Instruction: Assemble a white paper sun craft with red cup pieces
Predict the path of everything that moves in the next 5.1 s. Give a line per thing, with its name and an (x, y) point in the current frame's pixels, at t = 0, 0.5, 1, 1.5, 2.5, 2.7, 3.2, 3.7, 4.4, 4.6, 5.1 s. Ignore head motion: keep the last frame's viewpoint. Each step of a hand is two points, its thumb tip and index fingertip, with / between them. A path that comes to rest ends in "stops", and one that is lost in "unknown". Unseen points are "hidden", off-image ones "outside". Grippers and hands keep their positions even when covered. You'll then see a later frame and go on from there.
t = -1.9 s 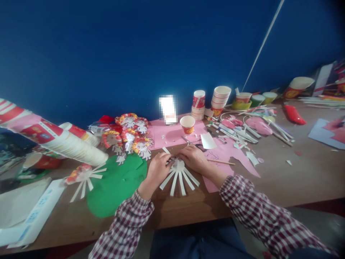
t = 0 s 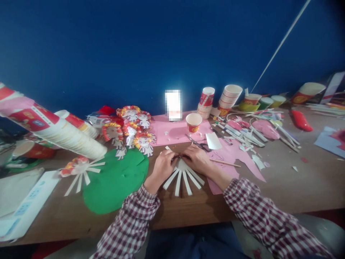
thin wooden stick: (219, 162) (218, 161) (218, 162) (219, 163) (225, 165) (217, 154) (218, 156) (214, 160) (214, 155) (214, 156) (214, 158)
left hand: (177, 158)/(178, 156) (177, 158)/(179, 155) (177, 159)/(179, 155) (179, 158)/(182, 153) (177, 158)/(176, 149) (177, 157)/(177, 152) (177, 156)/(177, 151) (177, 158)/(179, 153) (179, 160)/(180, 151) (179, 159)/(181, 151) (179, 159)/(179, 156)
right hand: (183, 157)/(182, 156) (182, 158)/(182, 157) (182, 157)/(182, 156) (186, 152)/(182, 152) (191, 153)/(192, 153) (192, 151)/(191, 151) (190, 153)/(186, 152) (189, 155)/(185, 155) (187, 155)/(184, 153) (187, 154)/(183, 152) (190, 153)/(182, 150)

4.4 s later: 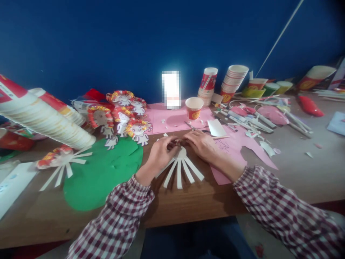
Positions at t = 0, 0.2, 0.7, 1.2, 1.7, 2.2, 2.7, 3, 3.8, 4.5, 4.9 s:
white paper cup cut into radial strips: (182, 156) (182, 156) (182, 158) (180, 157) (183, 152) (178, 160) (176, 162) (176, 164) (176, 166) stops
left hand: (178, 147)/(179, 138) (177, 146)/(180, 138) (177, 146)/(177, 144) (177, 143)/(179, 131) (185, 140)/(184, 124) (182, 139)/(185, 133) (180, 139)/(182, 134) (180, 139)/(181, 134) (181, 140)/(182, 135) (179, 139)/(180, 136) (179, 140)/(180, 138)
right hand: (187, 141)/(183, 140) (187, 140)/(183, 138) (191, 138)/(182, 134) (188, 140)/(179, 134) (189, 136)/(183, 131) (188, 138)/(184, 134) (189, 138)/(182, 135) (188, 138)/(182, 135) (190, 137)/(179, 134) (189, 140)/(179, 136) (187, 141)/(178, 137)

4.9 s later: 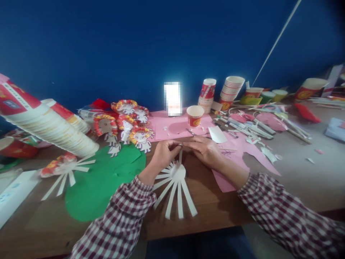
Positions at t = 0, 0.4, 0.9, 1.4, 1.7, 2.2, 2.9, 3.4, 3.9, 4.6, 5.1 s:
white paper cup cut into radial strips: (178, 174) (179, 174) (180, 174) (183, 172) (182, 172) (184, 172) (185, 169) stops
thin wooden stick: (223, 150) (223, 145) (223, 143) (222, 145) (223, 150) (223, 144) stops
left hand: (182, 147)/(183, 145) (182, 147)/(183, 147) (183, 143)/(183, 148) (184, 146)/(183, 144) (184, 147)/(182, 144) (184, 144)/(180, 138) (185, 148)/(181, 139) (184, 151)/(183, 141) (184, 146)/(182, 140) (186, 150)/(182, 141) (186, 153)/(183, 141)

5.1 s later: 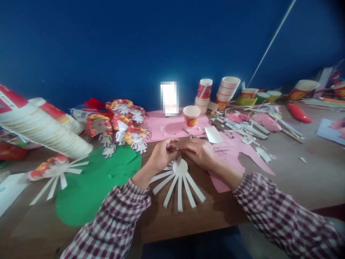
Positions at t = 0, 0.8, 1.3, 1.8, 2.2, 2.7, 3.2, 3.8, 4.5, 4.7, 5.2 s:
thin wooden stick: (218, 147) (218, 145) (219, 152) (219, 150) (219, 149) (220, 151) (219, 151) (216, 148) (211, 147) stops
left hand: (182, 153)/(179, 142) (181, 149)/(179, 142) (181, 152)/(177, 142) (179, 150)/(178, 142) (180, 150)/(179, 142) (181, 153)/(179, 142) (181, 156)/(178, 143) (180, 155)/(182, 148) (177, 160)/(177, 147) stops
right hand: (183, 150)/(180, 150) (184, 150)/(180, 149) (182, 152)/(177, 151) (183, 151)/(179, 149) (184, 151)/(179, 149) (183, 152)/(181, 149) (182, 153)/(181, 153) (181, 156)/(179, 155) (180, 159)/(175, 158) stops

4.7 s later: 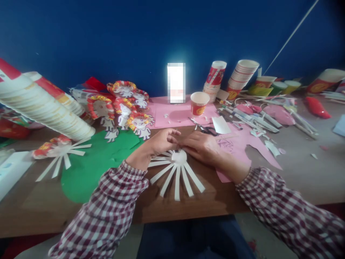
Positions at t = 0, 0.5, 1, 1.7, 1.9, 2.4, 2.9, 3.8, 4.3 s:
white paper cup cut into radial strips: (179, 160) (181, 159) (182, 158) (183, 156) (183, 156) (183, 156) (184, 155) stops
thin wooden stick: (219, 137) (220, 138) (220, 136) (223, 139) (223, 140) (223, 144) (225, 144) (231, 141) (232, 146)
left hand: (182, 148)/(181, 135) (183, 148)/(181, 133) (182, 141)/(181, 132) (182, 144)/(183, 132) (182, 144)/(183, 133) (182, 142)/(182, 133) (180, 135)/(180, 133) (177, 130)/(178, 130) (176, 134)/(169, 134)
right hand: (185, 147)/(179, 145) (185, 146)/(179, 146) (185, 144)/(181, 144) (185, 145)/(182, 145) (185, 145)/(182, 146) (187, 143)/(181, 142) (188, 142)/(186, 143) (197, 137)/(194, 136) (193, 137)/(188, 136)

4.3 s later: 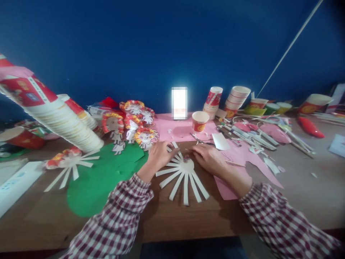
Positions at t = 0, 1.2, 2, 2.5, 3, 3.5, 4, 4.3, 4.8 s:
white paper cup cut into radial strips: (186, 168) (188, 178) (188, 185) (188, 187) (188, 188) (187, 186) (189, 183) stops
thin wooden stick: (231, 163) (228, 163) (226, 154) (226, 152) (227, 155) (226, 150) stops
left hand: (179, 149)/(173, 148) (182, 150)/(182, 152) (182, 157)/(184, 157) (185, 157)/(188, 155) (185, 154)/(188, 156) (185, 150)/(182, 159) (185, 150)/(185, 156) stops

